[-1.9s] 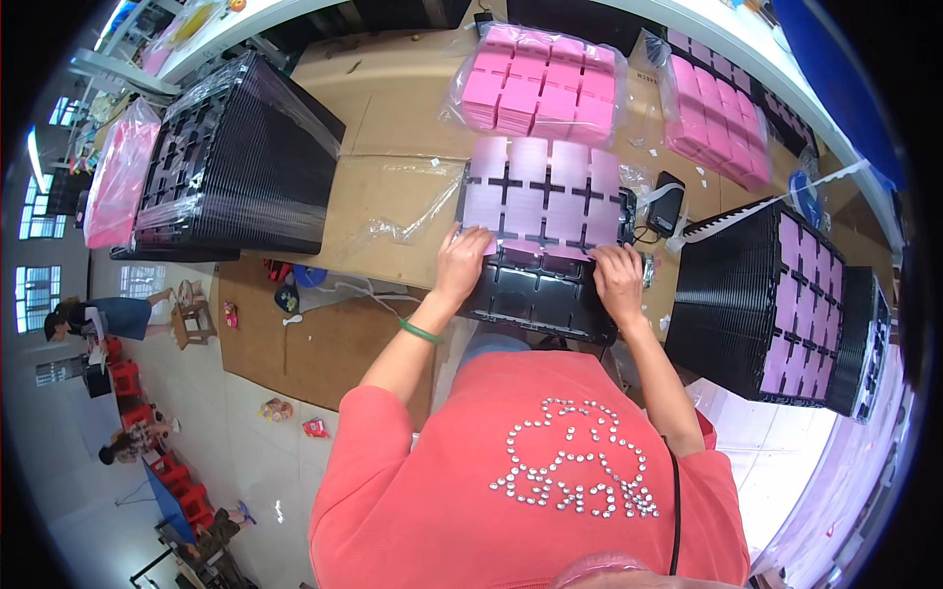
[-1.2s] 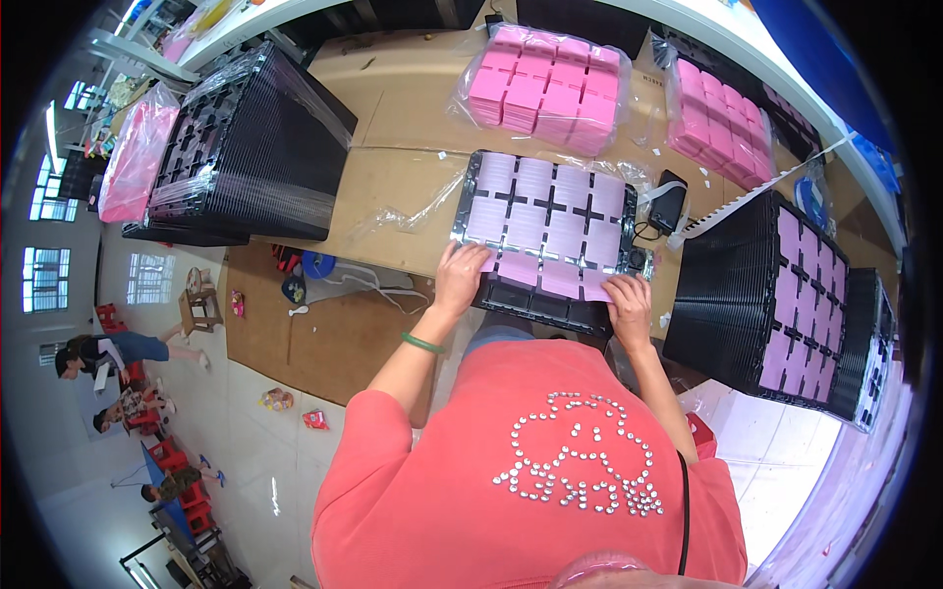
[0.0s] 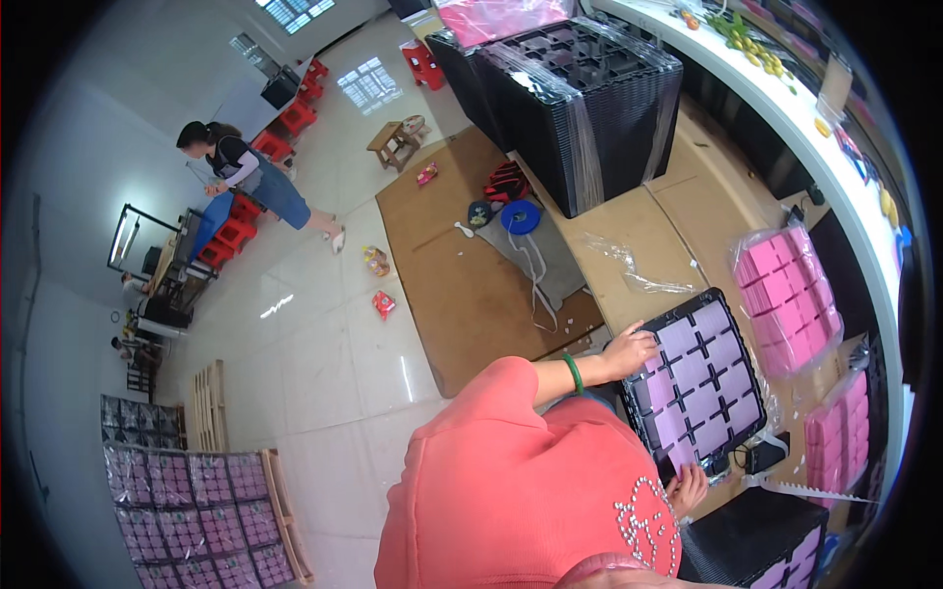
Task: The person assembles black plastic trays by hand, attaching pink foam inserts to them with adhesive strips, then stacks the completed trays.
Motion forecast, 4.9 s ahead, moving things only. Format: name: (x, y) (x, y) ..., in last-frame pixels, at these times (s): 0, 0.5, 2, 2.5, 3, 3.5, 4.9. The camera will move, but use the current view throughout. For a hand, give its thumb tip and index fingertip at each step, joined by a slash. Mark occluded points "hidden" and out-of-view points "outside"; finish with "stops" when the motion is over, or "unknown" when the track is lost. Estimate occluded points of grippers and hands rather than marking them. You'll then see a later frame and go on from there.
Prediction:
pink foam insert sheet: (698, 386) (699, 386) (692, 382) (696, 387) (689, 388) (694, 385) (758, 569)
black plastic tray: (695, 389) (695, 389) (695, 389) (695, 389) (695, 389) (695, 389) (762, 561)
left hand: (647, 358)/(652, 354) (637, 358)/(645, 352) (621, 368)/(633, 364) (681, 380)/(694, 361) (696, 351)/(709, 314) (613, 388)/(636, 360) (716, 457)/(731, 442)
right hand: (678, 480)/(687, 468) (681, 473)/(685, 463) (664, 492)/(671, 482) (705, 455)/(724, 447) (718, 419)/(741, 413) (646, 466)/(670, 455) outside

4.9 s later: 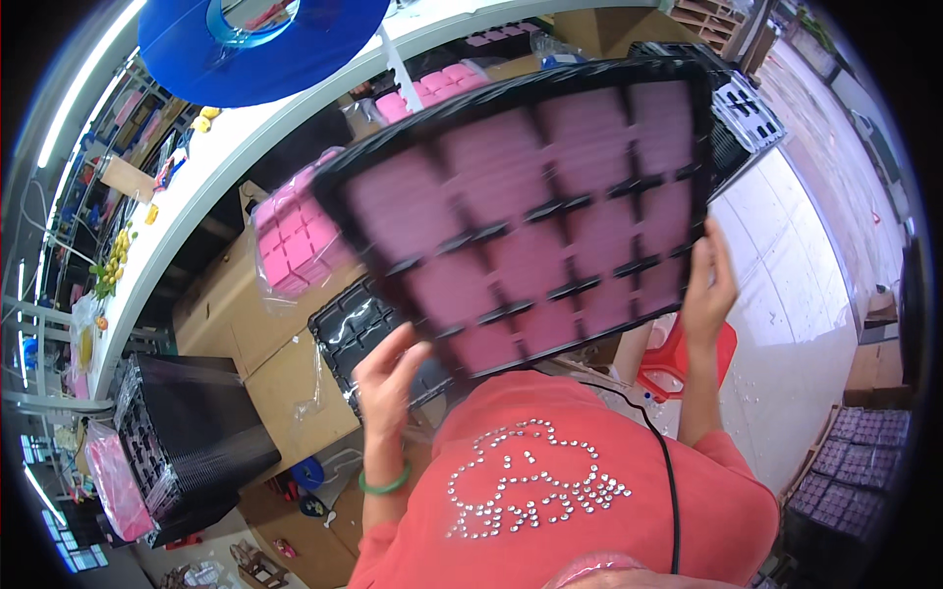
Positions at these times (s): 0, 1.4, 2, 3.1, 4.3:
pink foam insert sheet: (538, 228) (610, 154) stops
black plastic tray: (530, 224) (608, 159) stops
white notched adhesive strip: (401, 74) (401, 74) (401, 74) (482, 224) (430, 233)
left hand: (421, 349)/(410, 326) (554, 209)/(532, 203) (476, 271)/(471, 272) (426, 301)/(441, 312) (469, 376)/(475, 357)
right hand: (698, 243)/(708, 221) (721, 186)/(727, 179) (694, 242)/(701, 232) (485, 323)/(474, 312) (427, 264)/(429, 262)

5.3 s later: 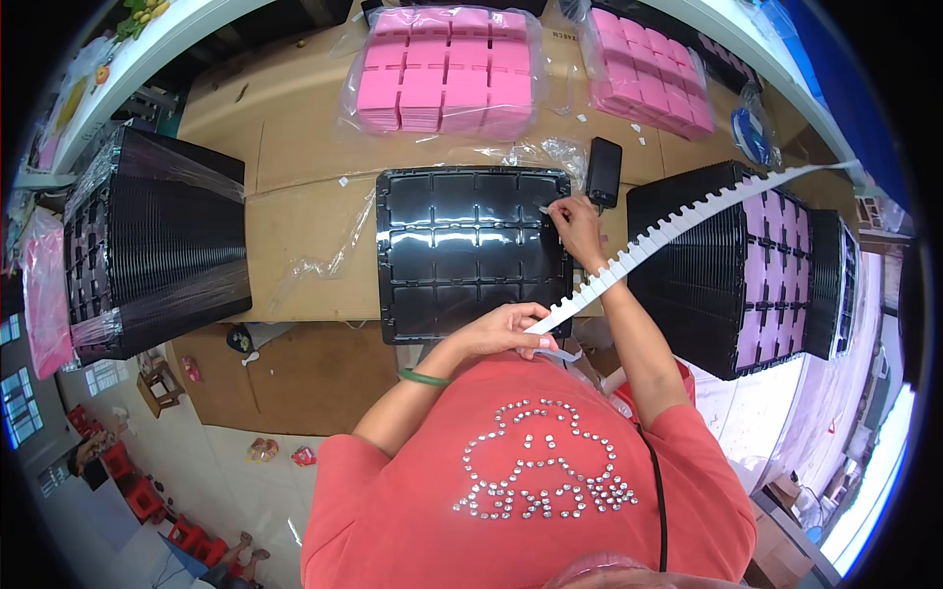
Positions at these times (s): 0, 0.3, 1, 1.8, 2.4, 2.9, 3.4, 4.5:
white notched adhesive strip: (656, 239) (646, 208) (674, 246) (644, 224) (649, 220) (651, 243) (626, 245) (545, 283)
left hand: (547, 341)/(553, 327) (542, 330)/(548, 325) (539, 330)/(538, 348) (507, 304)/(510, 323) (513, 304)/(516, 321) (524, 327)/(526, 345) (491, 335)/(492, 353) (429, 306)/(429, 324)
right hand: (553, 213)/(554, 212) (602, 297)/(606, 303) (557, 324)/(553, 320) (544, 293)/(546, 291) (542, 300)/(544, 300) (608, 339)/(612, 333) (536, 307)/(531, 303) (431, 185)/(433, 186)

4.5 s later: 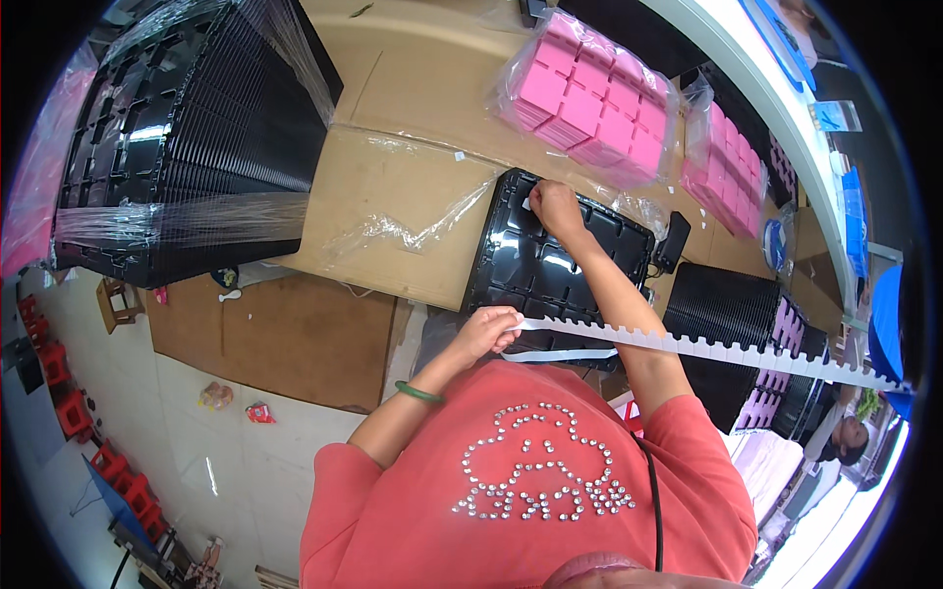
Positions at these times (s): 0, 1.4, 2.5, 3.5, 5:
white notched adhesive strip: (678, 345) (689, 397) (634, 448) (647, 424) (677, 409)
left hand: (520, 316)/(515, 333) (539, 358)/(534, 367) (524, 388)/(522, 394) (532, 377)/(524, 385) (532, 375)/(528, 382)
right hand: (537, 197)/(537, 198) (577, 365)/(575, 353) (509, 292)/(511, 289) (510, 296)/(516, 295) (495, 304)/(499, 301)

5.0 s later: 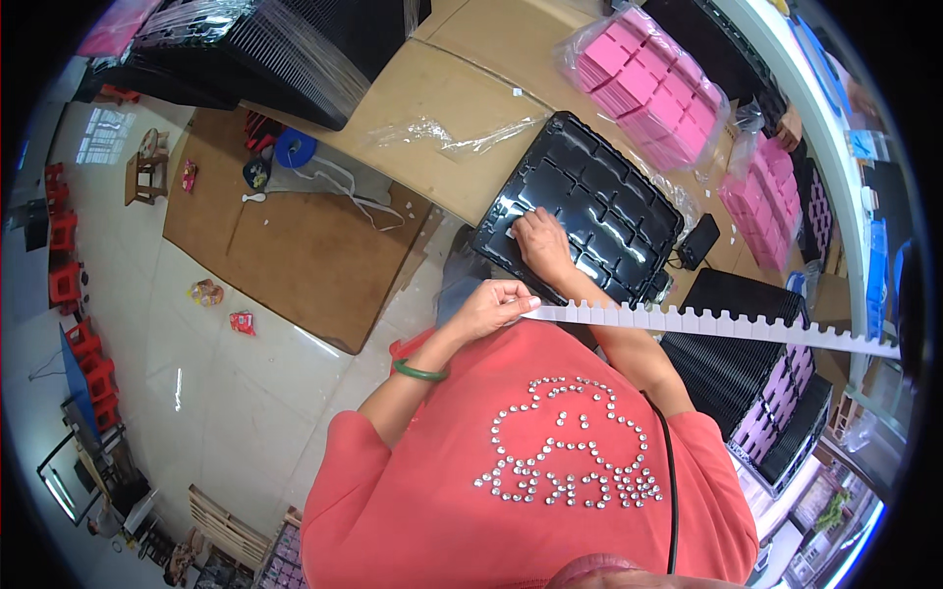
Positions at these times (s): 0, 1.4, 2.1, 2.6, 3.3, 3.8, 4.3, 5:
white notched adhesive strip: (700, 325) (705, 338) (729, 312) (781, 303) (797, 305) stops
pink foam insert sheet: (648, 82) (648, 82) (648, 82) (648, 82) (664, 79) (662, 82) (663, 71) (676, 94)
left hand: (535, 305)/(528, 314) (538, 314)/(530, 325) (538, 297)/(537, 308) (730, 283)/(723, 264) (601, 84)/(614, 77) (603, 84)/(601, 83) (608, 53)/(605, 47) (597, 87)/(608, 82)
right hand: (514, 235)/(518, 234) (513, 211)/(519, 212) (574, 263)/(575, 261) (634, 393)/(639, 391) (684, 157)/(687, 150) (681, 168)/(680, 167) (698, 141)/(698, 140) (705, 191)/(706, 184)

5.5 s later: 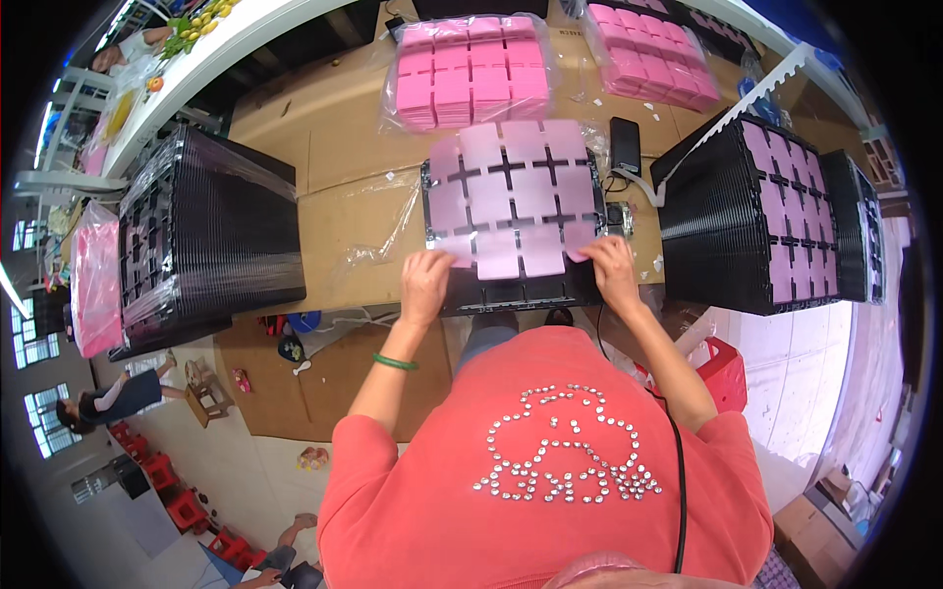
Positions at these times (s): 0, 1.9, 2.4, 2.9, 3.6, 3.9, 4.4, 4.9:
white notched adhesive strip: (725, 118) (725, 118) (725, 118) (725, 118) (703, 136) (727, 119) stops
pink foam insert sheet: (511, 196) (516, 229) stops
left hand: (445, 268)/(451, 258) (445, 299)/(453, 285) (449, 311)/(454, 294) (456, 315)/(464, 293) (523, 275)/(532, 257) (567, 259)/(576, 243) (561, 169)/(560, 162) (566, 165)/(568, 157)
right hand: (596, 258)/(586, 251) (592, 290)/(587, 281) (589, 292)/(588, 285) (583, 292)/(581, 280) (633, 223)/(640, 212) (628, 253)/(639, 232) (624, 294)/(625, 280) (632, 313)/(634, 304)

